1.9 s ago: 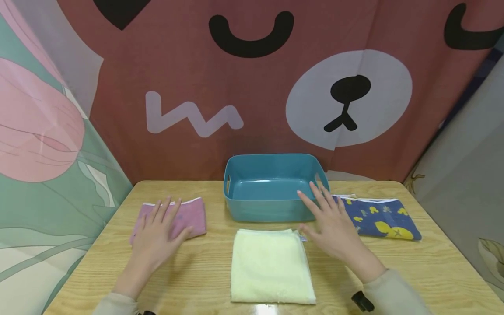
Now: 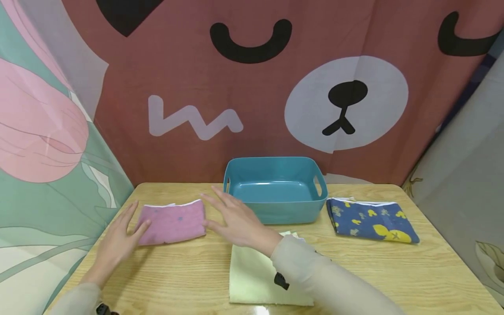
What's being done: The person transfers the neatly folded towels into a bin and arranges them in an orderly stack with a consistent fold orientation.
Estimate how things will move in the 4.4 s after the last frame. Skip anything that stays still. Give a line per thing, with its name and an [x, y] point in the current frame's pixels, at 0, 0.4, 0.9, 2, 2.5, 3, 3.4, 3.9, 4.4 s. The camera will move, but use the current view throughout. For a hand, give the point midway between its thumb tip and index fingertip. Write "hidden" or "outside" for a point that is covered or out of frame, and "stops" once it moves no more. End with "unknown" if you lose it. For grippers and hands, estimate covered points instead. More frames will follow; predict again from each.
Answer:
left hand: [144, 210] [144, 209] [143, 210] [140, 217] [141, 218] [144, 225] [145, 229] [142, 225] [136, 225]
right hand: [203, 209] [190, 201] [185, 196] [195, 201] [198, 207] [200, 226] [200, 228] [202, 225] [193, 227]

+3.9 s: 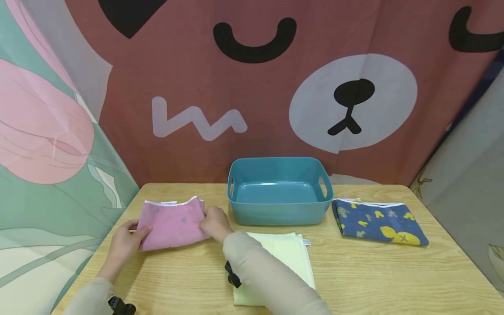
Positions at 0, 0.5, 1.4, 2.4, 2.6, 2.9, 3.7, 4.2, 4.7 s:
pink folded towel: [172, 225] [166, 226] [167, 233] [184, 241] [190, 242] [199, 245] [221, 248] [237, 251] [253, 252]
left hand: [147, 226] [141, 226] [141, 230] [157, 238] [162, 240] [171, 243] [189, 247] [204, 250] [219, 249]
right hand: [206, 226] [197, 228] [197, 233] [218, 242] [223, 244] [233, 245] [256, 244] [272, 246] [288, 250]

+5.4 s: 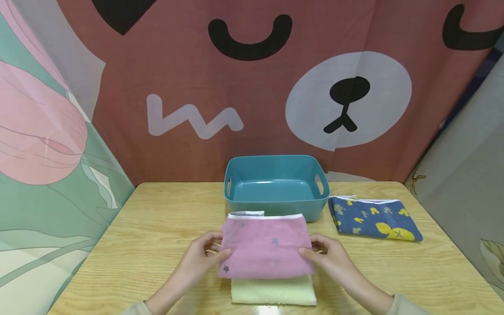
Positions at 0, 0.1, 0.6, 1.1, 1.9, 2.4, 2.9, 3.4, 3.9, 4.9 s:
pink folded towel: [266, 247] [267, 247] [271, 243] [271, 235] [272, 214] [273, 204] [273, 192] [272, 184] [273, 177] [273, 179]
left hand: [232, 245] [234, 244] [238, 242] [237, 235] [237, 214] [238, 204] [240, 194] [241, 184] [243, 177] [244, 179]
right hand: [302, 246] [303, 246] [307, 244] [308, 236] [309, 215] [309, 205] [306, 191] [305, 182] [305, 176] [304, 181]

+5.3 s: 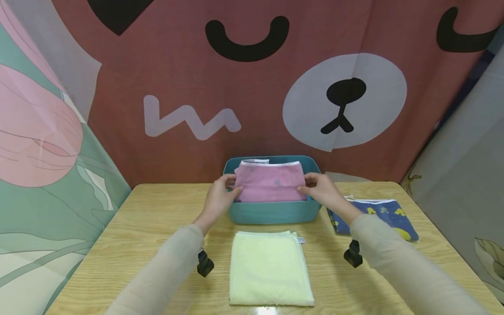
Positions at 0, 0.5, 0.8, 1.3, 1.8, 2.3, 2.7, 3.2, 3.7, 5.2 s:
pink folded towel: [270, 183] [270, 185] [270, 185] [263, 195] stops
left hand: [242, 182] [244, 184] [244, 183] [244, 184] [247, 186] [247, 193] [244, 206] [240, 223] [237, 235] [234, 264]
right hand: [300, 185] [301, 187] [301, 186] [302, 185] [303, 183] [306, 185] [310, 196] [309, 214] [309, 225] [309, 260]

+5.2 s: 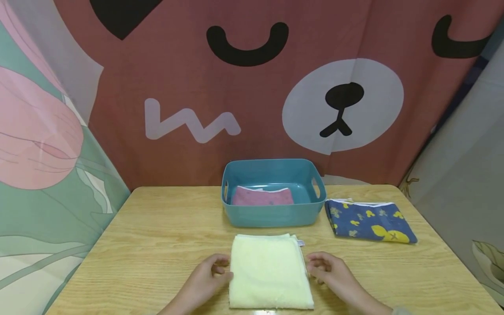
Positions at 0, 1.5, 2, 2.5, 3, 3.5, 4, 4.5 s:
pale yellow folded towel: [269, 271] [269, 271] [268, 271] [272, 270] [273, 264] [273, 256] [275, 246] [276, 239]
left hand: [234, 267] [241, 268] [240, 264] [243, 264] [245, 259] [243, 252] [242, 244] [242, 238]
right hand: [309, 263] [298, 265] [298, 265] [303, 265] [304, 259] [303, 250] [306, 239] [308, 234]

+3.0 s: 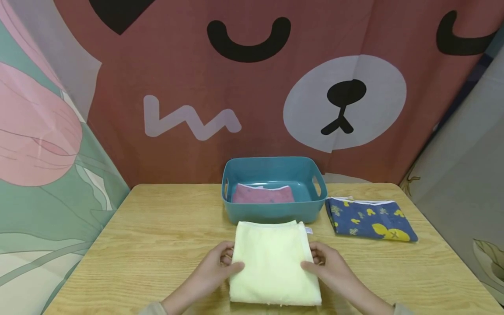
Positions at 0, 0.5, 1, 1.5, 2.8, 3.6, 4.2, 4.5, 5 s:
pale yellow folded towel: [274, 262] [273, 254] [275, 244] [277, 238] [275, 216] [275, 204] [277, 190] [276, 186] [274, 179]
left hand: [245, 257] [243, 250] [243, 242] [243, 237] [244, 217] [244, 204] [249, 191] [249, 185] [248, 178]
right hand: [304, 258] [304, 248] [307, 238] [309, 232] [308, 210] [307, 197] [308, 184] [306, 179] [304, 172]

